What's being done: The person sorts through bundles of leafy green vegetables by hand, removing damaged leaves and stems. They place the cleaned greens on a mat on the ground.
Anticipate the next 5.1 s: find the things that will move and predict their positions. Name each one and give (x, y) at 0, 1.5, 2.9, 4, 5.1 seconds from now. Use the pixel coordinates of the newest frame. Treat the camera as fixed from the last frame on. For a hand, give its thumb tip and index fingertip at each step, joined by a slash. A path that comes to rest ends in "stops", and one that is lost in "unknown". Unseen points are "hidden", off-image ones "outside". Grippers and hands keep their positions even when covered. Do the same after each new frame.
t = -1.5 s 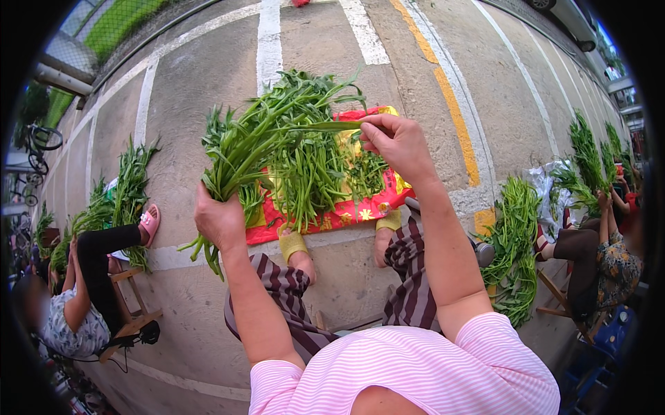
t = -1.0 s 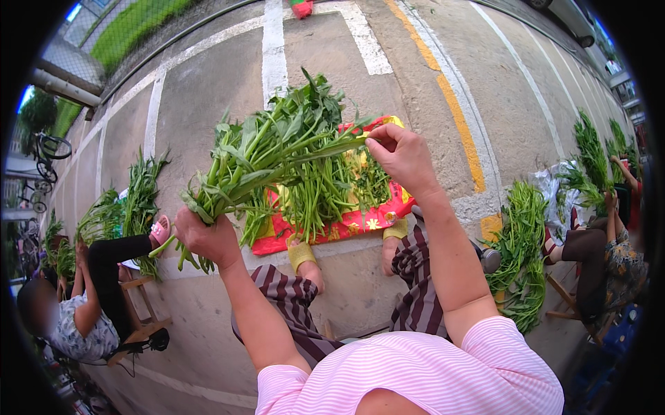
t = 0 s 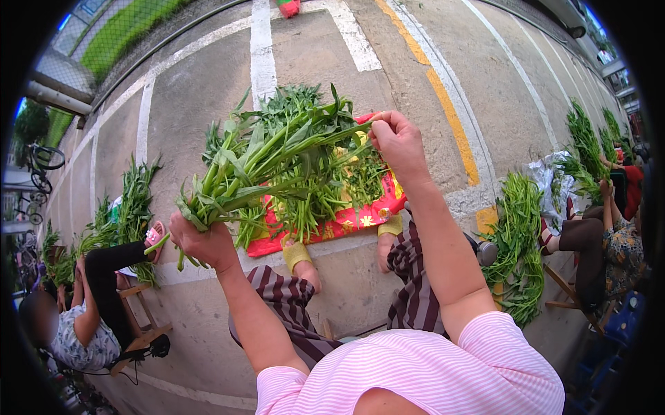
bunch of water spinach: (253, 166) (230, 187) (249, 177) (254, 166) (298, 179)
left hand: (206, 201)/(195, 207) (192, 208)/(178, 214) (212, 208)/(199, 207) (215, 202)/(203, 204) (321, 199)/(323, 187)
right hand: (374, 123)/(372, 126) (394, 134)/(396, 127) (317, 157)/(317, 148) (344, 150)/(347, 141) (309, 179)/(303, 182)

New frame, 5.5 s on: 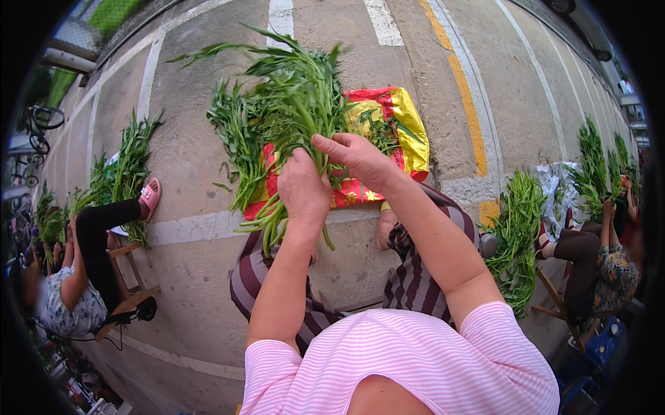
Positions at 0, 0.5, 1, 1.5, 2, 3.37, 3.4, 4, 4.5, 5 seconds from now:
bunch of water spinach: (303, 130) (329, 130) (319, 138) (309, 134) (294, 139) (253, 142) (253, 142) (247, 141) (247, 141) (263, 133)
left hand: (323, 169)/(305, 156) (332, 154)/(322, 136) (301, 141)/(304, 129) (335, 154)/(331, 138) (328, 155)/(320, 139) (281, 142)/(278, 135) (281, 143)/(277, 135) (282, 145)/(272, 136) (283, 145)/(274, 137) (303, 154)/(294, 142)
right hand: (316, 137)/(316, 149) (348, 110)/(328, 118) (328, 125)/(318, 124) (330, 133)/(309, 138) (315, 136)/(332, 109) (340, 121)/(336, 118) (339, 121)/(335, 118) (342, 121)/(344, 118) (348, 126)/(350, 122) (357, 112)/(356, 115)

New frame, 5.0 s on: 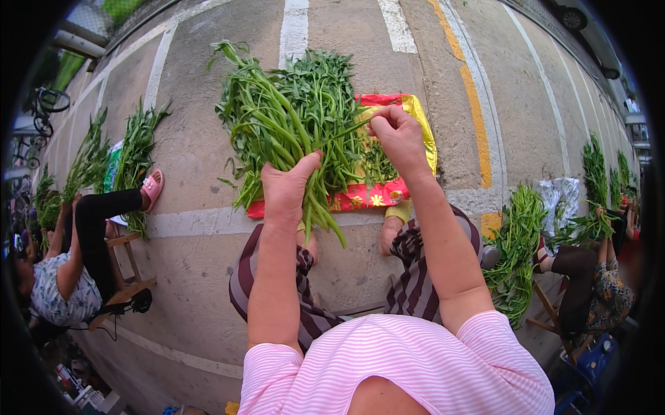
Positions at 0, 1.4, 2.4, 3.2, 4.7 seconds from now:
bunch of water spinach: (279, 133) (321, 153) (325, 146) (323, 142) (356, 120)
left hand: (318, 157)/(309, 144) (293, 161)/(297, 142) (297, 159)/(300, 137) (287, 161)/(293, 136) (325, 134)/(329, 124)
right hand: (374, 119)/(372, 122) (362, 128)/(360, 123) (381, 107)/(377, 110) (420, 93)/(410, 92) (363, 130)/(342, 135)

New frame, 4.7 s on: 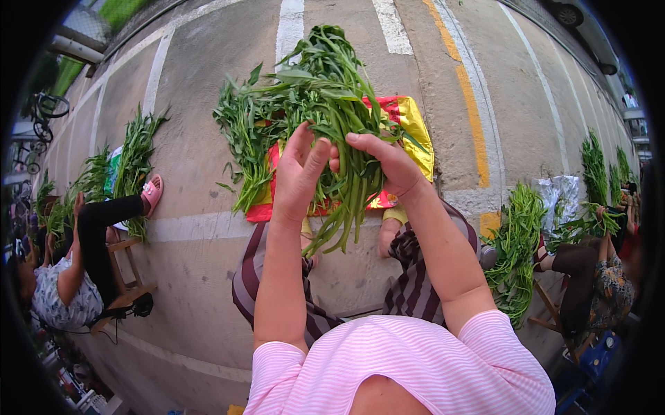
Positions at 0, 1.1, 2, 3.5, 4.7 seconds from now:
bunch of water spinach: (348, 124) (313, 133) (327, 136) (274, 136) (266, 138)
left hand: (316, 139)/(321, 128) (332, 173)/(322, 168) (329, 181)/(320, 175) (310, 161)/(304, 154) (302, 159)/(295, 153)
right hand: (354, 134)/(335, 140) (356, 115)/(357, 109) (358, 120)/(358, 101) (399, 103)/(395, 100) (395, 115)/(396, 117)

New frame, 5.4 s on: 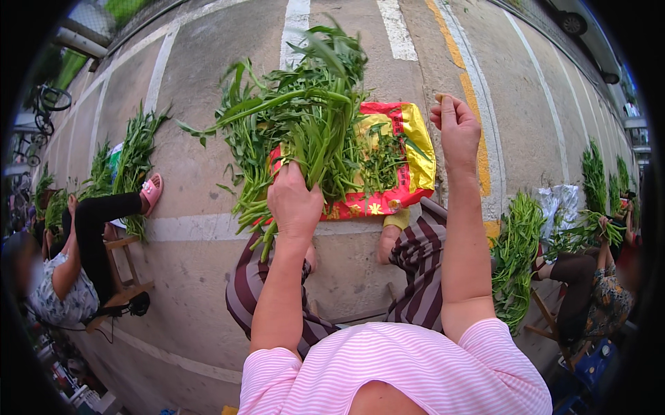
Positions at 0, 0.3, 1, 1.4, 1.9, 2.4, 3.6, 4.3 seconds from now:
bunch of water spinach: (317, 140) (325, 149) (344, 169) (344, 170) (331, 154) (321, 143) (322, 143) (296, 139)
left hand: (309, 182)/(300, 171) (299, 185)/(297, 170) (318, 186)/(321, 182) (319, 192)/(322, 183) (307, 192)/(305, 175) (296, 180)/(287, 168) (309, 181)/(299, 172) (321, 172)/(319, 165)
right hand: (445, 99)/(438, 99) (418, 118)/(419, 112) (369, 137)/(373, 126) (385, 127)/(391, 127) (404, 110)/(396, 103) (421, 107)/(417, 101) (436, 106)/(432, 108) (419, 122)/(421, 124)

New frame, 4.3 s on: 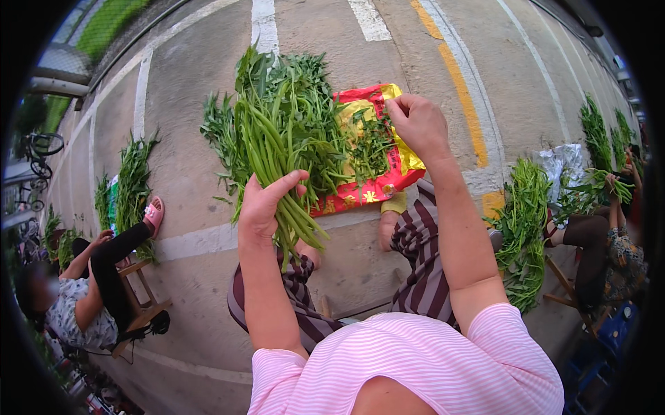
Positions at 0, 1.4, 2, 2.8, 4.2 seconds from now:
bunch of water spinach: (268, 145) (218, 144) (233, 140) stops
handful of water spinach: hidden hidden hidden (292, 139) (275, 148)
left hand: (295, 174)/(293, 167) (239, 189)/(234, 182) (247, 194)/(230, 184) (313, 176)/(280, 159) (282, 174)/(277, 177)
right hand: (391, 104)/(394, 106) (383, 169)/(381, 154) (374, 176)/(372, 160) (357, 213)/(355, 195) (373, 203)/(371, 186)

